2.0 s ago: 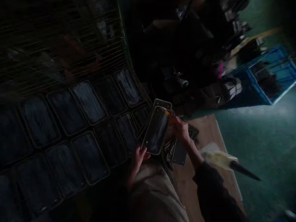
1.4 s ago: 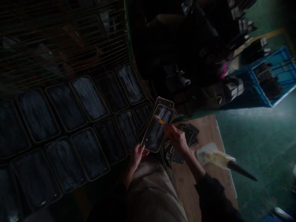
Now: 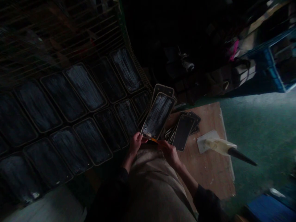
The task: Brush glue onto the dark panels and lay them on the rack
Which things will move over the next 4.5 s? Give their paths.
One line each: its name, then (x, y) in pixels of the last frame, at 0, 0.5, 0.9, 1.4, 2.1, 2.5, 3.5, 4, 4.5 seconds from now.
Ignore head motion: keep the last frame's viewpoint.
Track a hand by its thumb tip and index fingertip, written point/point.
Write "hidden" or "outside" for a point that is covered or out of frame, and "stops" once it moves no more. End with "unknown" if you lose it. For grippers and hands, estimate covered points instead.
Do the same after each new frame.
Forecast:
orange-handled glue brush: (154, 140) (164, 135) (172, 119) (178, 107) (174, 105) (175, 106) hidden hidden (186, 124)
dark rounded panel: (158, 116) (159, 117) (159, 116) (158, 117) (158, 117) (158, 117) (153, 107) (97, 70) (102, 74)
left hand: (144, 134)/(143, 137) (145, 133)/(143, 136) (145, 133)/(145, 136) (146, 133)/(144, 136) (146, 134)/(145, 136) (146, 134)/(145, 136) (138, 118)/(144, 115) (105, 94)/(107, 96) (110, 96)/(109, 99)
right hand: (161, 145)/(158, 142) (170, 140)/(166, 136) (177, 127)/(175, 122) (183, 115)/(180, 110) (176, 116)/(174, 109) (178, 116)/(175, 110) unknown

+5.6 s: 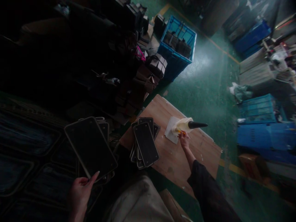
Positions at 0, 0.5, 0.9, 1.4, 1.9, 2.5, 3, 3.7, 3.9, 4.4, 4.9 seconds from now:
orange-handled glue brush: (179, 132) (179, 134) (182, 135) (185, 141) (185, 142) (173, 138) (75, 135) (77, 163) (68, 136) (92, 173) (62, 145)
dark rounded panel: (91, 148) (92, 149) (92, 149) (91, 149) (90, 150) (82, 153) (69, 160) (63, 162) stops
left hand: (99, 173)/(88, 180) (97, 174)/(88, 180) (98, 174)/(88, 177) (97, 175)/(90, 175) (96, 175)/(90, 175) (90, 175)/(88, 177) (85, 179)/(84, 183) (81, 182)/(83, 184) stops
right hand: (181, 131)/(180, 131) (180, 137)/(179, 135) (185, 136)/(184, 135) (190, 140)/(188, 141) (191, 140)/(188, 140) (174, 140)/(174, 137) (85, 144)/(78, 140) (87, 169)/(84, 166) (76, 144)/(74, 139) (99, 183)/(96, 181) (73, 146)/(69, 144)

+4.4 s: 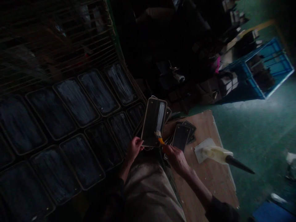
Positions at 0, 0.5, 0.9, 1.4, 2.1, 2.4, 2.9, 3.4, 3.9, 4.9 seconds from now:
orange-handled glue brush: (161, 141) (161, 112) (158, 120) (154, 126) (150, 122) (155, 102) (156, 113) (149, 129) (149, 151) (166, 134)
right hand: (166, 151)/(162, 148) (168, 118)/(164, 115) (160, 129)/(157, 126) (160, 128)/(157, 126) (156, 127)/(152, 125) (159, 109)/(155, 105) (158, 122)/(155, 118) (153, 138)/(148, 133) (156, 159)/(152, 155) (173, 142)/(170, 137)

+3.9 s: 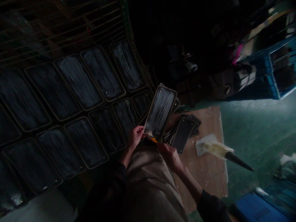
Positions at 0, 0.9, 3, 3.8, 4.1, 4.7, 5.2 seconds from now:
orange-handled glue brush: (154, 140) (174, 125) (184, 107) (172, 115) (161, 133) (169, 119) (158, 125)
dark rounded panel: (160, 112) (161, 113) (126, 65) stops
left hand: (146, 129)/(145, 128) (146, 129)/(145, 128) (142, 130)/(138, 129) stops
right hand: (161, 148)/(157, 144) (181, 133)/(178, 129) (187, 117)/(184, 111) (174, 125)/(170, 121) (163, 143)/(160, 139) (176, 126)/(172, 122) (160, 134)/(156, 129)

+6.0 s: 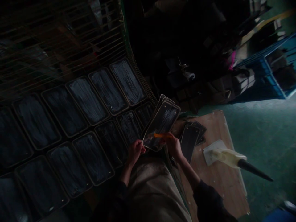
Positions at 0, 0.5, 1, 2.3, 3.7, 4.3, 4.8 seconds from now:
orange-handled glue brush: (158, 136) (174, 111) (171, 111) (157, 145) (177, 137) (168, 152) (159, 144)
left hand: (143, 142)/(143, 142) (144, 142)/(143, 143) (145, 142)/(143, 142) (146, 143)/(144, 143) (148, 144)/(146, 144) stops
right hand: (164, 137)/(161, 136) (180, 118)/(177, 112) (176, 121)/(172, 116) (161, 154)/(157, 148) (184, 141)/(181, 137) (175, 156)/(170, 153) (164, 150)/(161, 147)

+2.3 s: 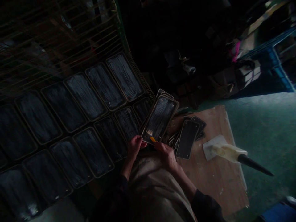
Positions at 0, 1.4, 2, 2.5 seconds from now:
orange-handled glue brush: (153, 139) (173, 131) (164, 145) (155, 138)
right hand: (157, 147)/(153, 142) (180, 135)/(177, 131) (170, 149)/(166, 146) (160, 144)/(158, 141)

